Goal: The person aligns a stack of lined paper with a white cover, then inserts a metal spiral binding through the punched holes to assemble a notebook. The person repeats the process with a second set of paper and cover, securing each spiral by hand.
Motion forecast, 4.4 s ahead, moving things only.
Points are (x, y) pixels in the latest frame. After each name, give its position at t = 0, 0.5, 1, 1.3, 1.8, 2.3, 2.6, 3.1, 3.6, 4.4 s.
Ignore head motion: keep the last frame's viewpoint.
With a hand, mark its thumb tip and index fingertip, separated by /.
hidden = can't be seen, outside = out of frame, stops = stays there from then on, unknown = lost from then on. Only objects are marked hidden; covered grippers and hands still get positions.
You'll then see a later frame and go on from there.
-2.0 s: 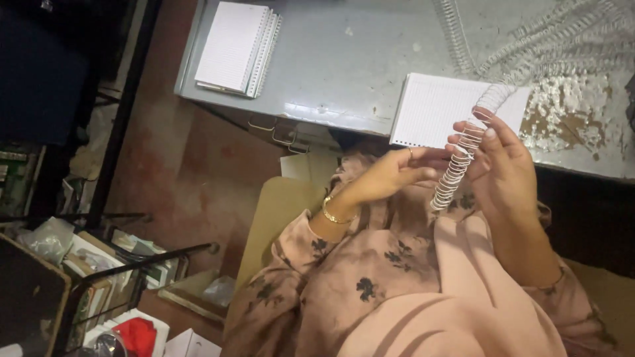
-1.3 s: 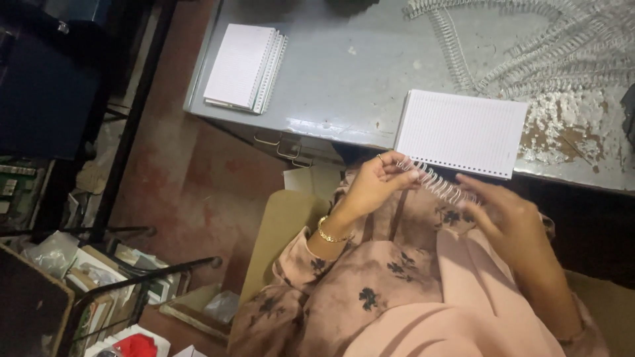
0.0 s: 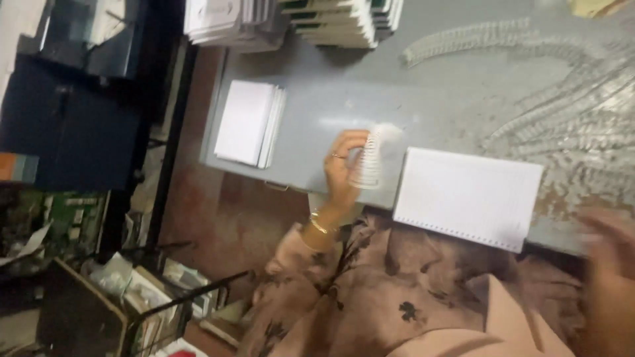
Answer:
white wire spiral binding: (373, 151) (389, 254) (365, 277) (372, 300) (425, 288) (429, 282) (461, 264) (430, 245) (441, 235) (428, 226)
punched lined paper stack with white cover: (468, 198) (468, 198) (468, 198) (468, 198) (468, 198) (468, 198) (468, 198) (459, 187) (462, 187) (461, 182)
left hand: (366, 148)/(372, 146) (414, 256)/(414, 237) (365, 249)/(366, 238) (391, 290)/(404, 265) (422, 300)/(419, 285) (409, 289)/(427, 265) (376, 209)/(376, 220) (387, 204)/(396, 213) (390, 205)/(399, 210) (397, 206)/(402, 210)
right hand: (596, 239)/(598, 221) (420, 243)/(433, 232) (397, 305)/(414, 237) (369, 308)/(368, 277) (395, 269)/(405, 261) (390, 269)/(409, 258) (412, 247)/(431, 261) (391, 223)/(403, 235) (399, 221)/(412, 233) (410, 215)/(417, 223)

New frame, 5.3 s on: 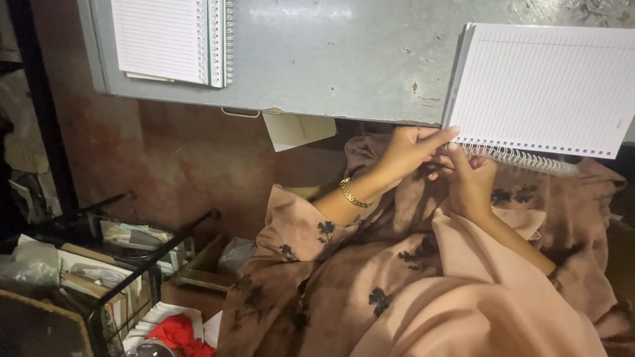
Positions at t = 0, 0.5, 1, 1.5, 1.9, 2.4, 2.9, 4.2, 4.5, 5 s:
white wire spiral binding: (514, 157) (516, 155) (518, 156) (518, 155) (519, 155) (523, 155) (523, 154) (531, 157) stops
punched lined paper stack with white cover: (542, 90) (545, 88) (548, 90) (547, 90) (548, 88) (548, 89) (548, 88) (556, 89) stops
left hand: (463, 132)/(455, 137) (455, 135)/(443, 133) (455, 136)/(444, 136) (454, 136)/(446, 134) (458, 134)/(451, 133) (460, 136)/(451, 136) (444, 141)/(438, 135) (462, 133)/(448, 136) (463, 137)/(452, 140) (462, 140)/(449, 141)
right hand: (452, 145)/(461, 164) (448, 142)/(450, 163) (451, 141)/(458, 168) (452, 140)/(459, 166) (452, 140)/(460, 165) (451, 144)/(456, 164) (453, 143)/(462, 164) (467, 145)/(464, 159) (466, 138)/(463, 162) (458, 139)/(454, 162)

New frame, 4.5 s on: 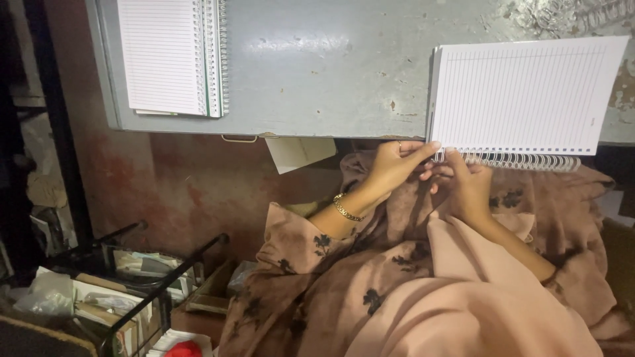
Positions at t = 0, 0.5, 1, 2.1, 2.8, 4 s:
white wire spiral binding: (508, 160) (509, 161) (510, 161) (503, 156) (499, 158) (493, 157)
punched lined paper stack with white cover: (523, 97) (524, 96) (524, 98) (514, 95) (511, 98) (505, 99)
left hand: (442, 147)/(435, 150) (442, 149)/(433, 151) (454, 154)/(445, 160) (493, 150)/(484, 165) (506, 148)/(498, 164) (544, 152)/(524, 170)
right hand: (447, 148)/(448, 171) (439, 149)/(439, 171) (465, 154)/(456, 164) (479, 150)/(471, 164) (502, 149)/(488, 167) (524, 152)/(507, 167)

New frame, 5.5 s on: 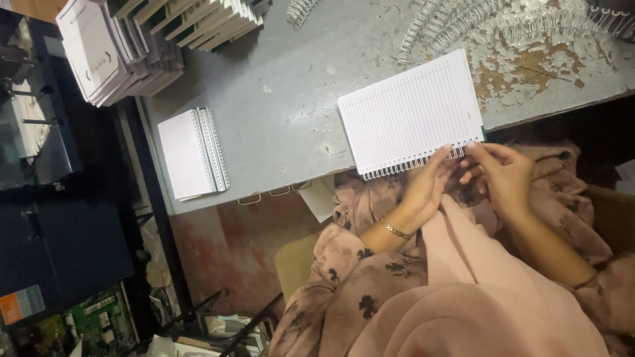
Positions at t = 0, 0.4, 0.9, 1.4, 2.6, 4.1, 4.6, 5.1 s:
white wire spiral binding: (421, 162) (416, 164) (422, 161) (418, 161) (418, 161) (339, 129) (350, 166) (351, 167)
punched lined paper stack with white cover: (412, 113) (410, 117) (413, 116) (409, 118) (409, 116) (397, 130) (390, 146) (391, 148)
left hand: (449, 149)/(453, 150) (451, 148)/(455, 150) (465, 145)/(466, 155) (464, 145)/(462, 163) (456, 147)/(462, 160) (356, 156)/(351, 151) (356, 196)/(353, 177) (361, 199)/(362, 191)
right hand: (469, 145)/(466, 149) (461, 154)/(464, 154) (472, 149)/(470, 155) (475, 145)/(467, 153) (471, 145)/(469, 156) (436, 167)/(430, 142) (428, 158)/(432, 137) (409, 173)/(428, 153)

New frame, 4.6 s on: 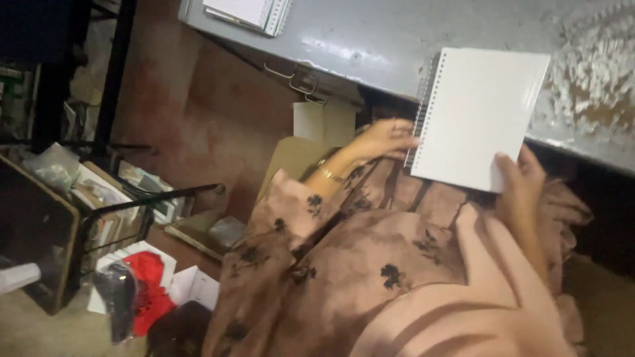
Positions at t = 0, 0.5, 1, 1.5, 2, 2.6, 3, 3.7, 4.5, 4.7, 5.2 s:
white wire spiral binding: (421, 112) (418, 113) (415, 114) (423, 109) (424, 112) (425, 114) (430, 111) (429, 118) (433, 127) stops
punched lined paper stack with white cover: (478, 119) (469, 122) (469, 120) (479, 117) (482, 118) (482, 120) (486, 120) (484, 122) (490, 130) (491, 129) (490, 134)
left hand: (421, 142)/(416, 124) (406, 149)/(406, 143) (401, 158)/(400, 154) (405, 158)/(409, 158) (413, 152)/(415, 150) (413, 152)/(417, 148) (417, 142)/(419, 137) (421, 142)/(427, 142) (427, 137)/(429, 132) (429, 128)/(429, 127) (433, 132)/(430, 128)
right hand: (496, 154)/(510, 138) (471, 154)/(493, 149) (463, 152)/(486, 147) (483, 152)/(494, 144) (484, 155)/(495, 148) (488, 154)/(497, 148) (492, 154)/(502, 148) (492, 158)/(500, 151) (500, 164)/(506, 154) (499, 162)/(507, 152) (500, 167)/(506, 157)

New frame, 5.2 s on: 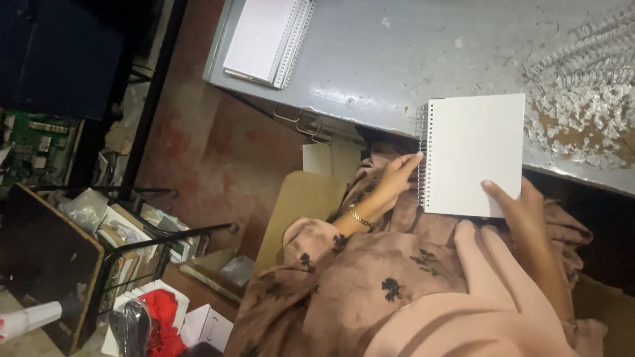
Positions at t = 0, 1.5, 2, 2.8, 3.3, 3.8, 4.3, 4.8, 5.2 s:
white wire spiral binding: (423, 155) (412, 158) (411, 156) (411, 160) (412, 160) (414, 165) (416, 161) (441, 172) (438, 170)
punched lined paper stack with white cover: (474, 156) (462, 157) (460, 157) (461, 159) (461, 159) (465, 163) (467, 162) (495, 175) (493, 179)
left hand: (422, 156)/(421, 155) (412, 144)/(417, 152) (410, 146)/(414, 150) (408, 144)/(417, 151) (409, 143)/(413, 145) (414, 148)/(415, 148) (415, 144)/(421, 148) (441, 151)/(446, 157) (447, 145)/(438, 163)
right hand: (487, 184)/(493, 176) (478, 177)/(483, 176) (476, 179)/(483, 178) (477, 180)/(487, 172) (478, 178)/(485, 167) (483, 182)/(492, 178) (483, 181)/(493, 177) (512, 180)/(516, 193) (510, 184)/(515, 187)

